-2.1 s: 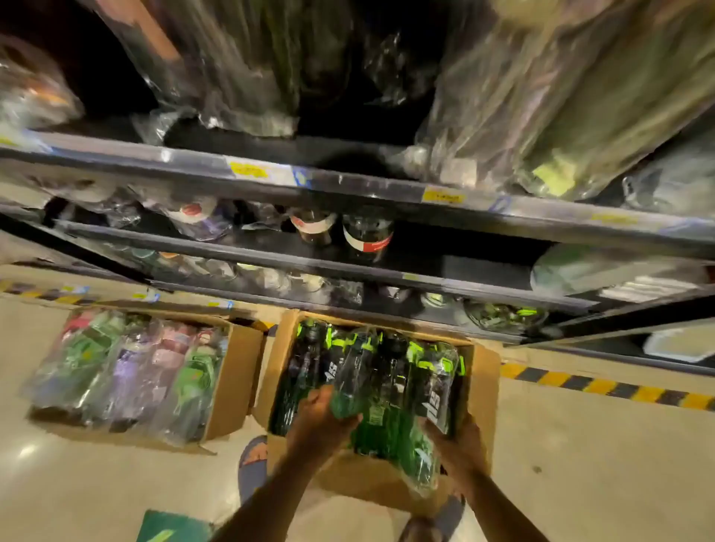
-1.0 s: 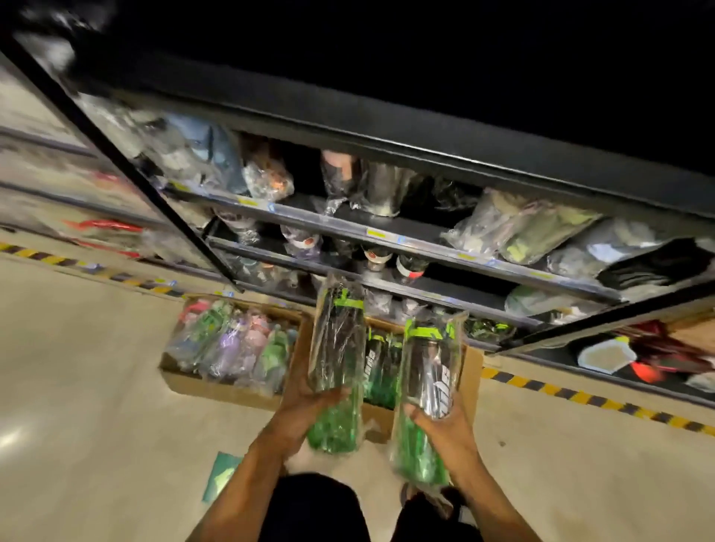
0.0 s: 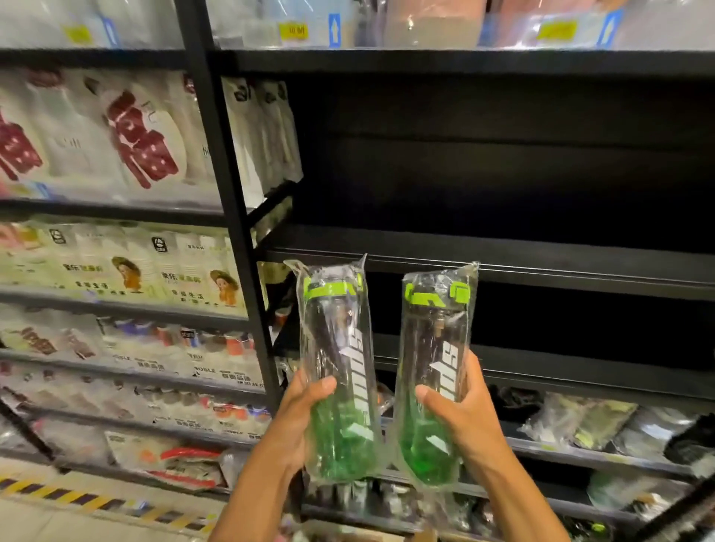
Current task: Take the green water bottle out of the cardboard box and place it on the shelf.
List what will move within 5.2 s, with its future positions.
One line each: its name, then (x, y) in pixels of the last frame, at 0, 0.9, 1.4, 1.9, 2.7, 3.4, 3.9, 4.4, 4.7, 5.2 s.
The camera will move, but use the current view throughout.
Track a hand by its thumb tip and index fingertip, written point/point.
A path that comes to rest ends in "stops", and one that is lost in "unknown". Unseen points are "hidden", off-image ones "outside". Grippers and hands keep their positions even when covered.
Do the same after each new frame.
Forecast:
wrapped green sport bottle: (338, 374) (327, 172) (332, 175) (333, 171) (332, 165) (332, 182) stops
wrapped green sport bottle: (433, 374) (407, 180) (382, 175) (378, 173) (376, 167) (373, 184) stops
left hand: (338, 389)/(314, 352) (343, 179)/(318, 156) (343, 186)/(324, 162) (346, 201)/(322, 172) (342, 199)/(320, 172) (328, 244)/(321, 223) (369, 462)/(359, 420) outside outside outside
right hand: (412, 393)/(445, 338) (390, 189)/(410, 170) (366, 189)/(393, 165) (365, 204)/(382, 184) (364, 200)/(377, 183) (390, 230)/(408, 210) (448, 482)/(477, 448) outside outside outside

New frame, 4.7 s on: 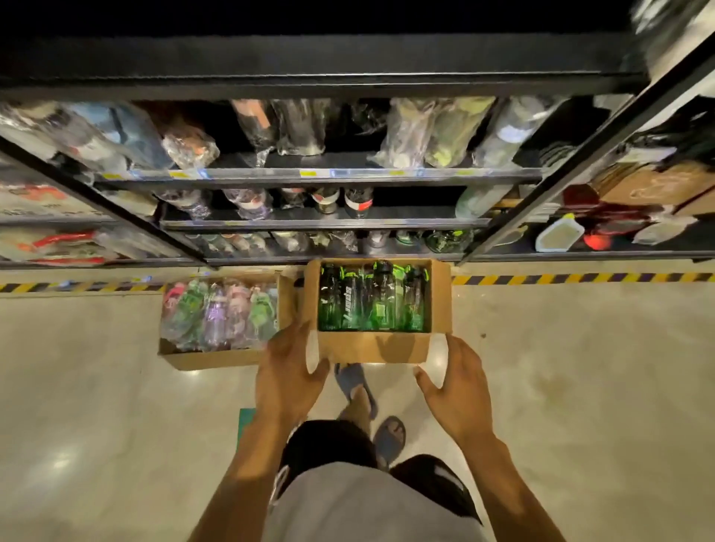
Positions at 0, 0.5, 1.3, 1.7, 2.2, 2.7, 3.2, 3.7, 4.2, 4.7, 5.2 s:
green sport bottle with black lid: (330, 296) (330, 296) (334, 290) (340, 293) (330, 273) (126, 249) outside outside hidden outside outside
green sport bottle with black lid: (383, 295) (383, 295) (385, 293) (385, 299) (398, 272) (240, 240) outside outside outside outside outside
left hand: (329, 358)/(312, 326) (346, 316)/(332, 299) (345, 309)/(336, 302) (351, 302)/(339, 295) (352, 288)/(321, 274) (174, 282)/(139, 223) outside outside unknown
right hand: (417, 370)/(446, 340) (396, 318)/(412, 305) (372, 303)/(393, 301) (379, 310)/(388, 307) (408, 297)/(404, 274) (254, 264)/(262, 214) outside/(5, 74) outside outside outside outside

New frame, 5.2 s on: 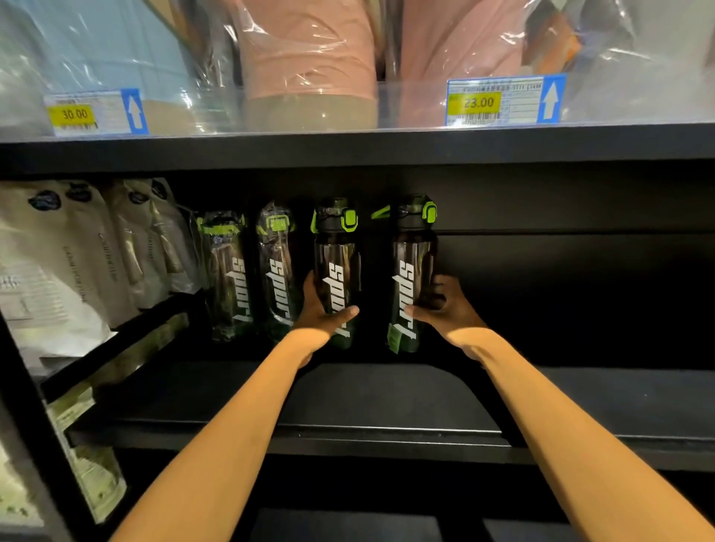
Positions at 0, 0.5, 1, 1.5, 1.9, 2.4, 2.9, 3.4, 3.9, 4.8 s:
left hand: (357, 307)/(310, 271) (356, 309)/(314, 274) (356, 313)/(317, 281) (341, 346)/(323, 328) outside/(301, 492) outside outside outside outside outside
right hand: (401, 313)/(430, 281) (398, 316)/(425, 278) (399, 318)/(430, 277) (416, 316)/(450, 286) outside/(497, 483) outside outside outside outside outside

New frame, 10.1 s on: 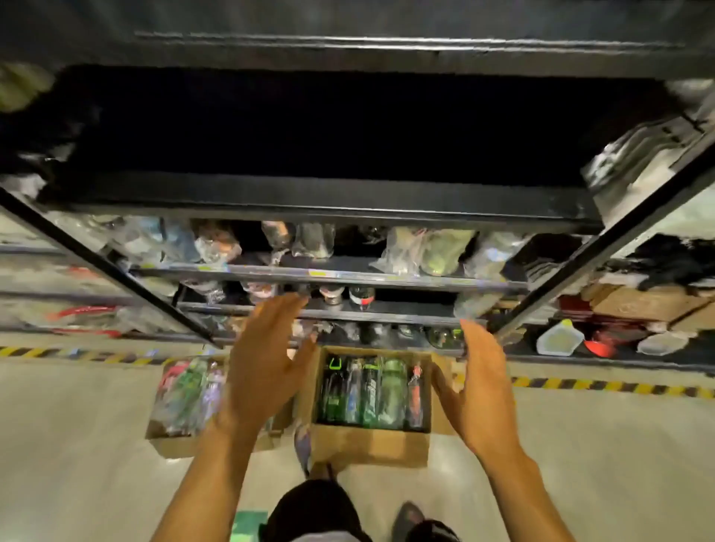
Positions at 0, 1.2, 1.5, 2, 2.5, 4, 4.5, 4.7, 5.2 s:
green sport bottle with carry loop: (333, 389) (335, 380) (335, 383) (335, 385) (335, 379) (658, 316) outside outside outside
wrapped green sport bottle: (371, 392) (368, 386) (367, 385) (365, 388) (374, 395) (694, 318) outside outside outside
left hand: (310, 331)/(302, 299) (343, 404)/(330, 393) (341, 410)/(326, 399) (350, 405)/(327, 398) (345, 390)/(325, 384) (603, 351)/(453, 259) outside outside outside
right hand: (429, 363)/(460, 321) (360, 404)/(379, 389) (353, 410)/(378, 394) (349, 405)/(373, 396) (368, 403)/(381, 401) (655, 333)/(626, 283) outside outside outside

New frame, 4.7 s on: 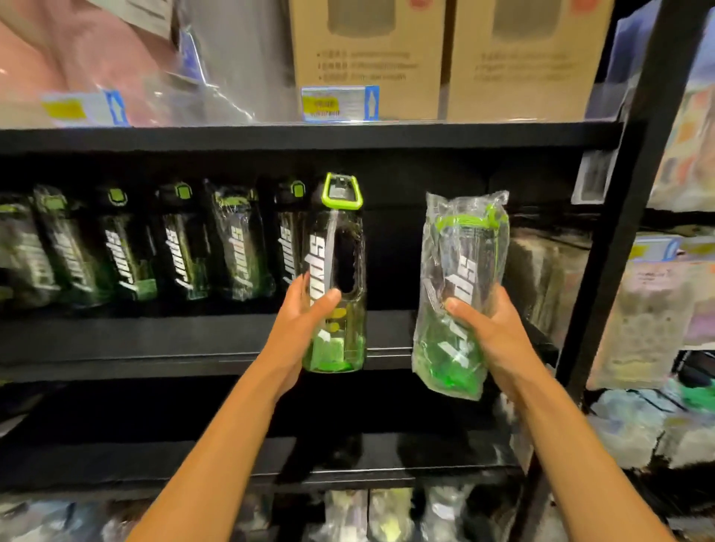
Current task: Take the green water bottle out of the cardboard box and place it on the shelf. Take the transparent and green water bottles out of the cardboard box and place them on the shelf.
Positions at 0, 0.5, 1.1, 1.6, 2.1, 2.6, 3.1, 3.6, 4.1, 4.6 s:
green sport bottle with carry loop: (334, 275) (361, 240) (355, 232) (353, 230) (353, 231) (345, 233) (345, 233) hidden hidden hidden
wrapped green sport bottle: (460, 296) (424, 245) (409, 238) (407, 237) (407, 237) (394, 235) (394, 235) hidden hidden hidden
left hand: (340, 283)/(317, 265) (371, 266)/(337, 249) (367, 262)/(330, 239) (364, 269)/(329, 242) (352, 284)/(327, 259) (299, 361)/(295, 337) outside outside outside outside
right hand: (445, 301)/(463, 276) (410, 268)/(425, 246) (396, 256)/(413, 235) (398, 268)/(411, 249) (398, 268)/(428, 248) (441, 365)/(452, 336) outside outside outside outside

